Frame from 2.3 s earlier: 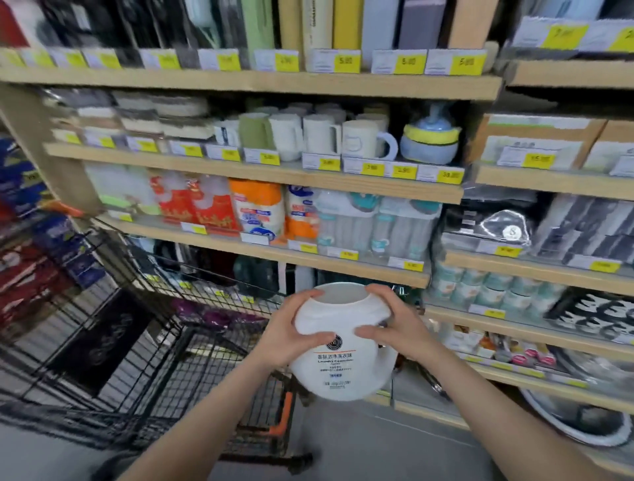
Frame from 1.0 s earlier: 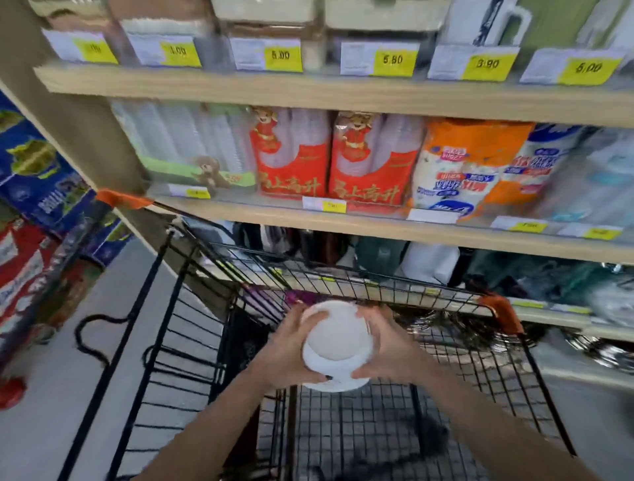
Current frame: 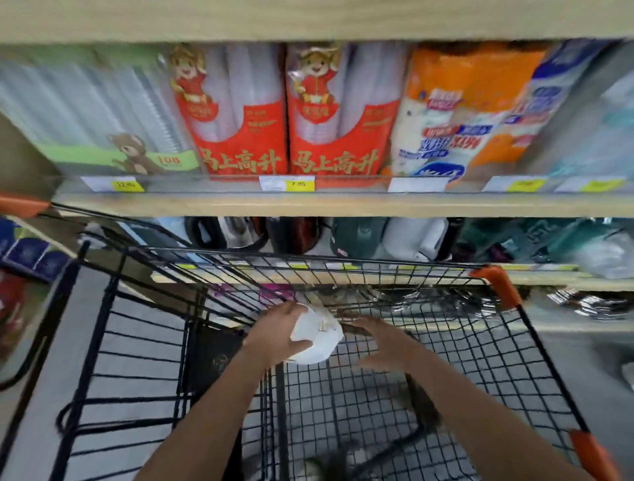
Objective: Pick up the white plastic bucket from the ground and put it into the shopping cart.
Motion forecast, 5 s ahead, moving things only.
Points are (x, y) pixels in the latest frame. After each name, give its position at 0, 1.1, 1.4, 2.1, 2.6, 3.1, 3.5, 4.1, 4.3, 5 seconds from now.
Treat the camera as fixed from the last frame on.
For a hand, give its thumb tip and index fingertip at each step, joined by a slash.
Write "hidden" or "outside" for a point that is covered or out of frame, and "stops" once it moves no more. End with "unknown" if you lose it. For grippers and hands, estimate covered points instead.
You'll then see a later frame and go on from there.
white plastic bucket: (313, 334) hidden hidden hidden hidden hidden hidden hidden hidden (295, 328)
left hand: (310, 341)/(307, 305) outside outside outside outside outside outside outside outside outside
right hand: (358, 360)/(351, 316) outside outside outside outside outside outside outside outside outside

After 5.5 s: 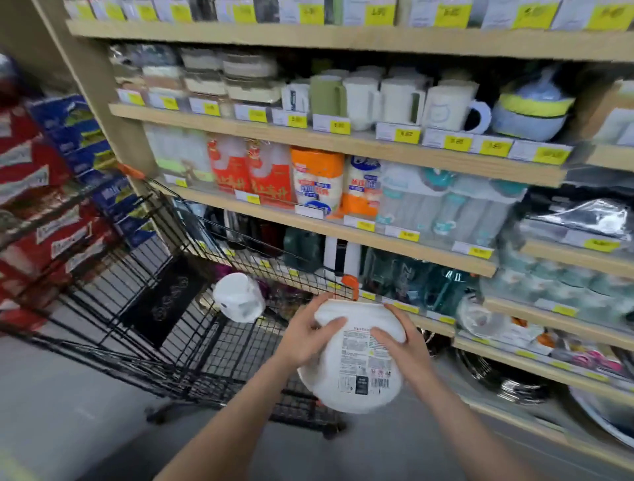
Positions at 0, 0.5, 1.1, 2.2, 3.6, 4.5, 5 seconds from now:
white plastic bucket: (354, 356) (265, 314) (229, 306) (219, 323) hidden hidden hidden
left hand: (346, 317)/(336, 293) (249, 282)/(245, 265) (202, 302)/(218, 267) (210, 301)/(225, 281) (609, 422)/(622, 407) outside outside
right hand: (369, 330)/(379, 305) (264, 295)/(273, 268) (213, 302)/(229, 273) (231, 322)/(241, 298) outside outside outside

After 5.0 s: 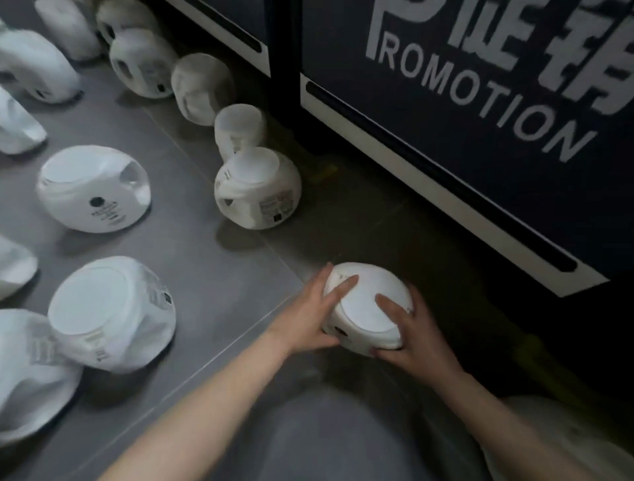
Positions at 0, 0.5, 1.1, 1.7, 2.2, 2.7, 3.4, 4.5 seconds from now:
white plastic bucket: (366, 307) (306, 342) (268, 266) hidden hidden hidden hidden hidden
left hand: (345, 336)/(355, 275) (296, 379)/(291, 311) (240, 343)/(244, 177) unknown
right hand: (370, 350)/(375, 295) (310, 382)/(313, 325) (282, 310)/(287, 183) unknown

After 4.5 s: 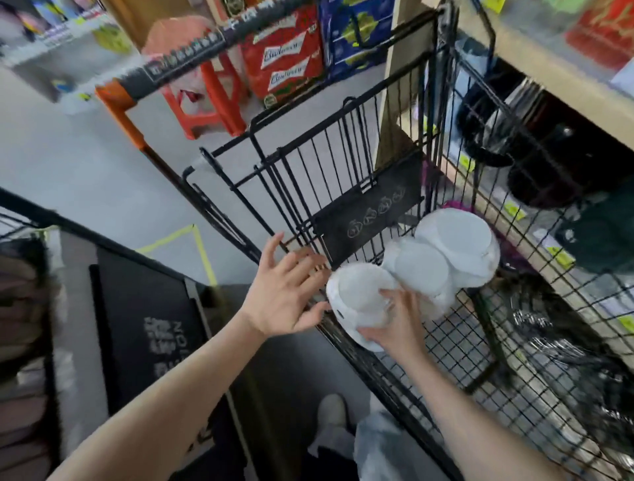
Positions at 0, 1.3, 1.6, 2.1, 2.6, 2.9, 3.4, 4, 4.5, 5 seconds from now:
white plastic bucket: (365, 303) (384, 322) stops
left hand: (330, 293)/(323, 270) (507, 367)/(492, 356) outside unknown
right hand: (359, 333)/(378, 293) (578, 467)/(570, 435) outside unknown

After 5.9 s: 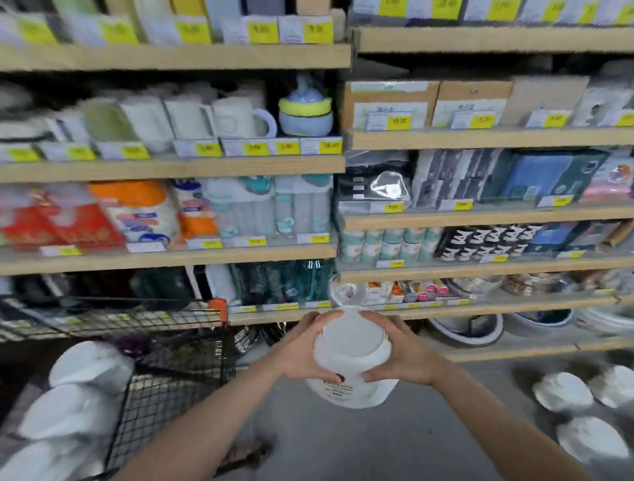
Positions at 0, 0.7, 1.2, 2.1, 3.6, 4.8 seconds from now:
white plastic bucket: (352, 358) (96, 369) (125, 350) (141, 357) hidden hidden
left hand: (341, 382)/(341, 311) (83, 402)/(80, 330) (84, 384)/(70, 346) (93, 394)/(82, 363) (461, 411)/(464, 401) outside
right hand: (362, 377)/(360, 311) (97, 388)/(101, 330) (121, 366)/(134, 329) (137, 385)/(155, 345) (529, 473)/(529, 466) outside

